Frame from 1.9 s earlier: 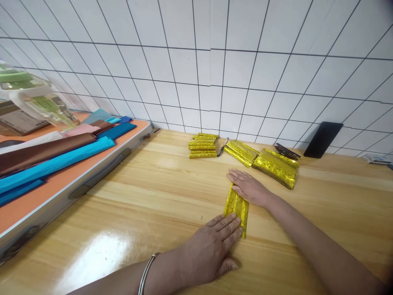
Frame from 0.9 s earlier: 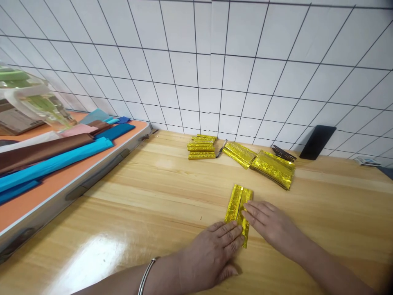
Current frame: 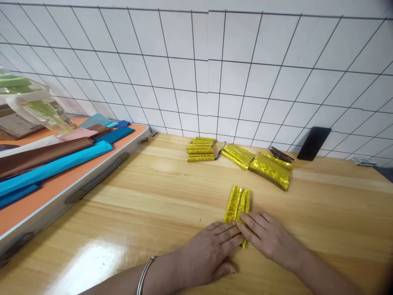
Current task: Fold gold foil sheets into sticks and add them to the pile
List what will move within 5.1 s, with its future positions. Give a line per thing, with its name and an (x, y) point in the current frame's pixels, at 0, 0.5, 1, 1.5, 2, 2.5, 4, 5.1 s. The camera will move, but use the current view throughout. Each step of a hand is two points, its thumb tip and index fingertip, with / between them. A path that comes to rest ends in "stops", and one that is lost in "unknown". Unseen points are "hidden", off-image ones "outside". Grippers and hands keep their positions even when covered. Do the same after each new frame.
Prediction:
left hand: (239, 274)/(248, 238) (229, 255)/(242, 235) (231, 257)/(241, 241) (233, 245)/(240, 246) (233, 249)/(241, 246) (235, 247)/(240, 252) (240, 248)/(246, 244) (241, 242)/(242, 242)
right hand: (251, 235)/(239, 225) (256, 234)/(247, 230) (260, 238)/(250, 235) (260, 243)/(251, 240) (258, 251)/(249, 247) (257, 248)/(249, 246) (257, 245)/(251, 244) (256, 240)/(253, 243)

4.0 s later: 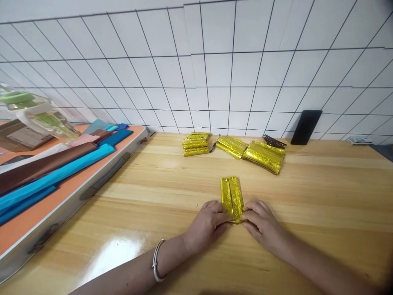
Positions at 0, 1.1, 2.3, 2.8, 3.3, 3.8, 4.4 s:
left hand: (231, 224)/(236, 222) (232, 220)/(233, 220) (228, 217)/(225, 219) (228, 218)/(224, 219) (227, 216)/(224, 218) (224, 215)/(225, 215) (225, 216)/(232, 216)
right hand: (246, 222)/(241, 221) (246, 217)/(243, 220) (246, 217)/(246, 220) (246, 216)/(249, 220) (245, 216)/(250, 220) (245, 217)/(248, 216) (248, 215)/(245, 214)

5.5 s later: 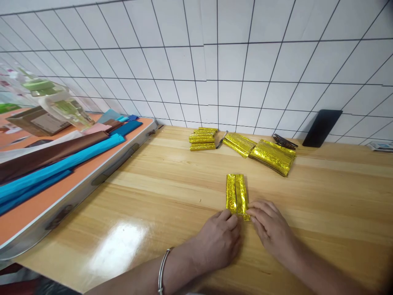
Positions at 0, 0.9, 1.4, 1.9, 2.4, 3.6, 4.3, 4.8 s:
folded gold foil sheet: (237, 197) (237, 197) (237, 196) (236, 195) (237, 196) (237, 196) (238, 195) (248, 204)
left hand: (241, 239)/(238, 238) (236, 252)/(244, 226) (238, 247)/(244, 227) (233, 241)/(240, 225) (228, 234)/(237, 228) (235, 238)/(233, 230) (233, 235)/(234, 229) (232, 230)/(237, 215)
right hand: (253, 220)/(243, 214) (255, 251)/(243, 222) (242, 242)/(239, 218) (255, 236)/(243, 218) (261, 231)/(249, 219) (255, 233)/(244, 220) (259, 232)/(249, 221) (249, 249)/(240, 234)

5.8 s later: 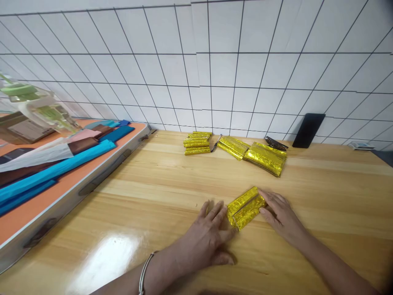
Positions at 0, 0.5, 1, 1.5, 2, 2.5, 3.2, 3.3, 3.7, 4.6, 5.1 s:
folded gold foil sheet: (246, 209) (244, 212) (242, 218) (239, 230) (240, 230) (235, 206) stops
left hand: (233, 263)/(238, 230) (222, 220)/(227, 211) (222, 219)/(228, 207) (222, 223)/(230, 206) (222, 226)/(231, 208) (224, 196)/(231, 187) (224, 201)/(230, 188) (224, 200)/(230, 186) (226, 202)/(231, 190) (235, 231)/(234, 192) unknown
right hand: (263, 209)/(258, 190) (268, 218)/(260, 208) (261, 219)/(254, 214) (254, 237)/(246, 235) (251, 224)/(239, 208) (237, 197)/(230, 184) unknown

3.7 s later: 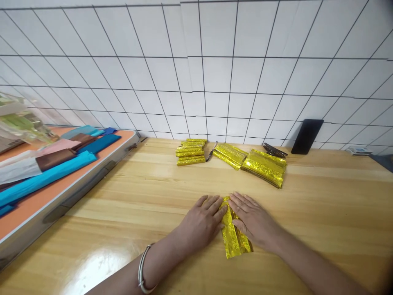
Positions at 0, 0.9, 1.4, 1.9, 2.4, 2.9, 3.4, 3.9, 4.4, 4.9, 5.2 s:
folded gold foil sheet: (234, 227) (234, 226) (234, 228) (233, 224) (231, 223) (232, 224) (232, 224) (232, 221) (231, 219) stops
left hand: (224, 224)/(229, 208) (236, 263)/(234, 211) unknown
right hand: (234, 221)/(228, 201) (235, 232)/(229, 202) (236, 248)/(230, 203) (252, 228)/(238, 210) (252, 243)/(237, 238) (252, 243)/(239, 237) (252, 240)/(240, 234) (251, 242)/(243, 240) (249, 245)/(243, 246) (247, 241)/(245, 244) (248, 239)/(247, 244)

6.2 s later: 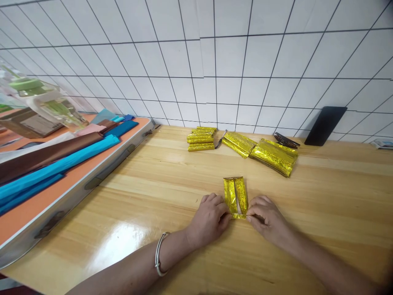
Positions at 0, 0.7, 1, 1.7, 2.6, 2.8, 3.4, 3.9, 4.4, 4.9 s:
left hand: (230, 215)/(227, 217) (230, 219)/(231, 218) (233, 223)/(233, 221) (232, 226)/(230, 227) (232, 220)/(230, 222) (231, 220)/(230, 222) (230, 219)/(226, 220) (232, 219)/(227, 221) (233, 235)/(234, 232) (236, 253)/(240, 234)
right hand: (250, 215)/(250, 220) (249, 220)/(240, 217) (248, 219)/(240, 218) (245, 224)/(240, 226) (246, 222)/(244, 226) (247, 221)/(244, 224) stops

